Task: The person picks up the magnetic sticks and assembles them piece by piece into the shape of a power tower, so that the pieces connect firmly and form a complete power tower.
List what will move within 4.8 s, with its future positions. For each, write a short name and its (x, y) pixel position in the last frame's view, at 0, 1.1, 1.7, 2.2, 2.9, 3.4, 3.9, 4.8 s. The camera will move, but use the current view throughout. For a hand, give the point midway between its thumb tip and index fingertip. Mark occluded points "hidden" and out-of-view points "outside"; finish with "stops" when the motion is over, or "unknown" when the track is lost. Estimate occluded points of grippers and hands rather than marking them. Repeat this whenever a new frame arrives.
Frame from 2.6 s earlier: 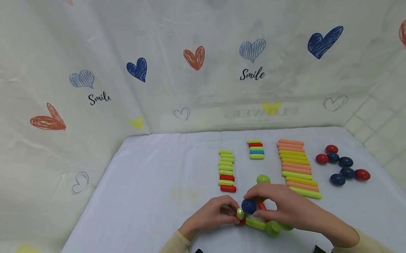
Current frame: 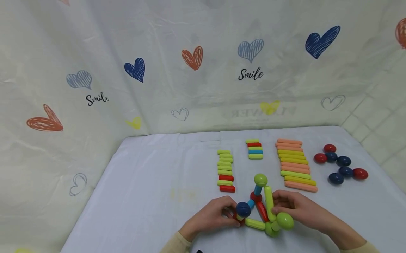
dark blue magnetic ball: (244, 209) (244, 209) (244, 209) (253, 224) (283, 219) (283, 220) (283, 220) (288, 204)
long lime green stick: (270, 203) (269, 208) (269, 208) (270, 210) (260, 196) (260, 196) (260, 196) (254, 199)
long peach stick: (301, 186) hidden (298, 198) (302, 252) (288, 211) (278, 202) (278, 201) (271, 195)
left hand: (246, 219) (246, 219) (249, 214) (261, 198) (251, 208) (251, 208) (252, 208) (258, 221)
right hand: (275, 205) (292, 191) (304, 203) (310, 251) (291, 207) (283, 197) (284, 203) (292, 223)

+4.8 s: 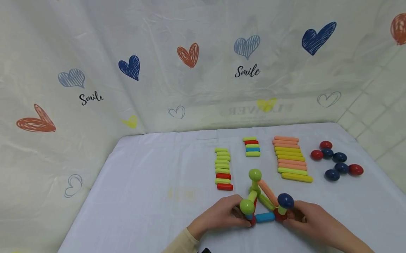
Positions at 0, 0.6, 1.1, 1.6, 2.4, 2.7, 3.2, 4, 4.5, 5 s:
dark blue magnetic ball: (285, 201) (287, 189) (288, 189) (282, 188) (274, 184) (274, 184) (274, 184) (276, 185) (265, 177) (248, 186)
long lime green stick: (252, 197) (256, 203) (256, 203) (258, 213) (257, 214) (257, 214) (257, 214) (257, 215) (261, 213) (271, 218)
long peach stick: (268, 193) (268, 190) (269, 190) (264, 194) (258, 193) (258, 193) (258, 193) (258, 194) (252, 192) (249, 208)
long yellow stick: (297, 177) (294, 177) (300, 186) (302, 215) (276, 202) (276, 203) (276, 205) (274, 205) (270, 196) (264, 200)
left hand: (256, 218) (251, 185) (257, 181) (255, 205) (253, 207) (253, 207) (253, 207) (253, 208) (253, 212) (242, 212)
right hand: (289, 220) (305, 186) (309, 191) (307, 218) (282, 209) (281, 210) (281, 211) (284, 227) (286, 224) (285, 213)

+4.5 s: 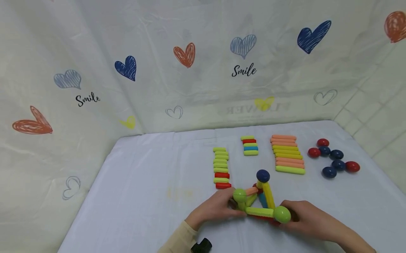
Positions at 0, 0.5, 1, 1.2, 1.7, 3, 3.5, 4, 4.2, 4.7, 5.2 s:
magnetic stick and ball tower: (260, 202) (258, 209) (248, 214) (238, 217) (234, 217) stops
dark blue magnetic ball: (263, 176) (246, 185) (232, 194) (220, 200) (216, 201) (218, 195) stops
long lime green stick: (259, 212) (269, 216) (259, 221) (249, 224) (245, 223) (245, 223) (245, 223) (244, 222) (241, 221) stops
long peach stick: (251, 190) (247, 207) (235, 214) (226, 221) (221, 217) stops
long yellow stick: (268, 195) (262, 198) (249, 204) (238, 206) stops
short red stick: (223, 186) (223, 186) (223, 186) (223, 186) (222, 187) (236, 187) (234, 200) stops
short lime green stick: (221, 181) (221, 181) (221, 181) (221, 181) (221, 181) (221, 181) (221, 181) (221, 181) (221, 181) (219, 181) (227, 188)
left hand: (251, 210) (241, 211) (240, 197) (229, 203) (223, 206) (225, 202) (226, 201) (226, 196) (225, 196) (225, 202) (225, 204)
right hand: (284, 222) (283, 211) (270, 210) (257, 206) (233, 191) (243, 189) (241, 197) (260, 202) (256, 200) (231, 186) (236, 189)

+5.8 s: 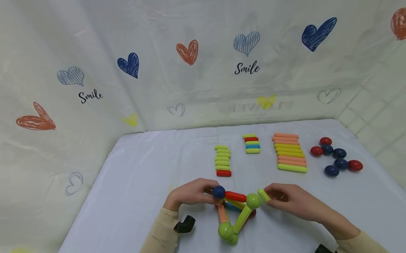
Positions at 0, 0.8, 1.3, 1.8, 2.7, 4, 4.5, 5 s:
dark blue magnetic ball: (219, 192) (219, 192) (219, 192) hidden hidden (224, 224) stops
long peach stick: (223, 214) (223, 214) (223, 214) (223, 214) (223, 214) (241, 223) stops
short red stick: (235, 196) (235, 196) (235, 196) (235, 196) hidden (227, 205) stops
short lime green stick: (265, 197) (242, 216) (243, 215) (244, 215) (244, 215) (243, 201) stops
short red stick: (223, 173) (223, 173) (223, 173) (223, 173) (223, 173) (223, 173) (224, 177) (253, 198)
left hand: (227, 202) (226, 202) (233, 210) (246, 222) (249, 221) (224, 195) (234, 197) (234, 198)
right hand: (269, 200) (247, 221) (249, 218) (250, 219) (250, 218) (241, 192) (233, 179) (260, 203)

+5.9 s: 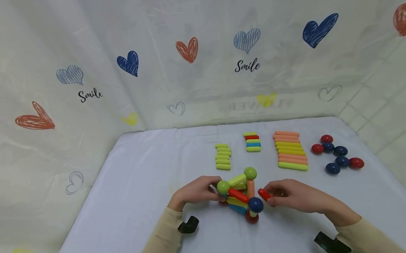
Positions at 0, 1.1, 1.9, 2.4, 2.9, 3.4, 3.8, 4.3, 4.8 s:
short red stick: (265, 195) (254, 189) (253, 189) stops
right hand: (270, 199) (259, 189) (267, 188) (274, 182) (276, 176) (288, 168) (296, 165) (302, 165) (289, 159)

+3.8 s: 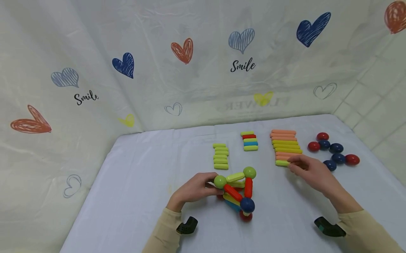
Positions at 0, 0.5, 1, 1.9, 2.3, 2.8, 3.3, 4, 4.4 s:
magnetic stick and ball tower: (238, 193) (238, 194) (239, 195) (231, 188) (231, 188) (230, 189) (230, 189) (231, 191) (238, 193)
dark blue magnetic ball: (247, 205) (247, 205) (249, 207) (231, 200) (230, 200) (230, 200) (230, 200) (240, 205) (252, 202)
short red stick: (233, 193) (233, 193) (234, 195) (222, 186) (222, 186) (222, 186) (222, 186) (226, 193) (234, 195)
short red stick: (248, 188) (248, 188) (249, 190) (239, 185) (238, 186) (238, 186) (238, 186) (241, 188) (247, 186)
short lime green stick: (251, 148) (251, 148) (251, 148) (250, 155) (250, 156) (247, 165) (247, 166) (243, 165) (243, 162)
short blue stick: (251, 144) (251, 144) (251, 144) (251, 144) (251, 144) (251, 144) (251, 144) (249, 147) (252, 161)
left hand: (229, 191) (232, 196) (231, 196) (220, 173) (221, 173) (221, 173) (221, 173) (224, 188) (228, 195)
right hand: (292, 164) (298, 163) (285, 157) (257, 155) (255, 157) (253, 165) (256, 152) (257, 151) (258, 163)

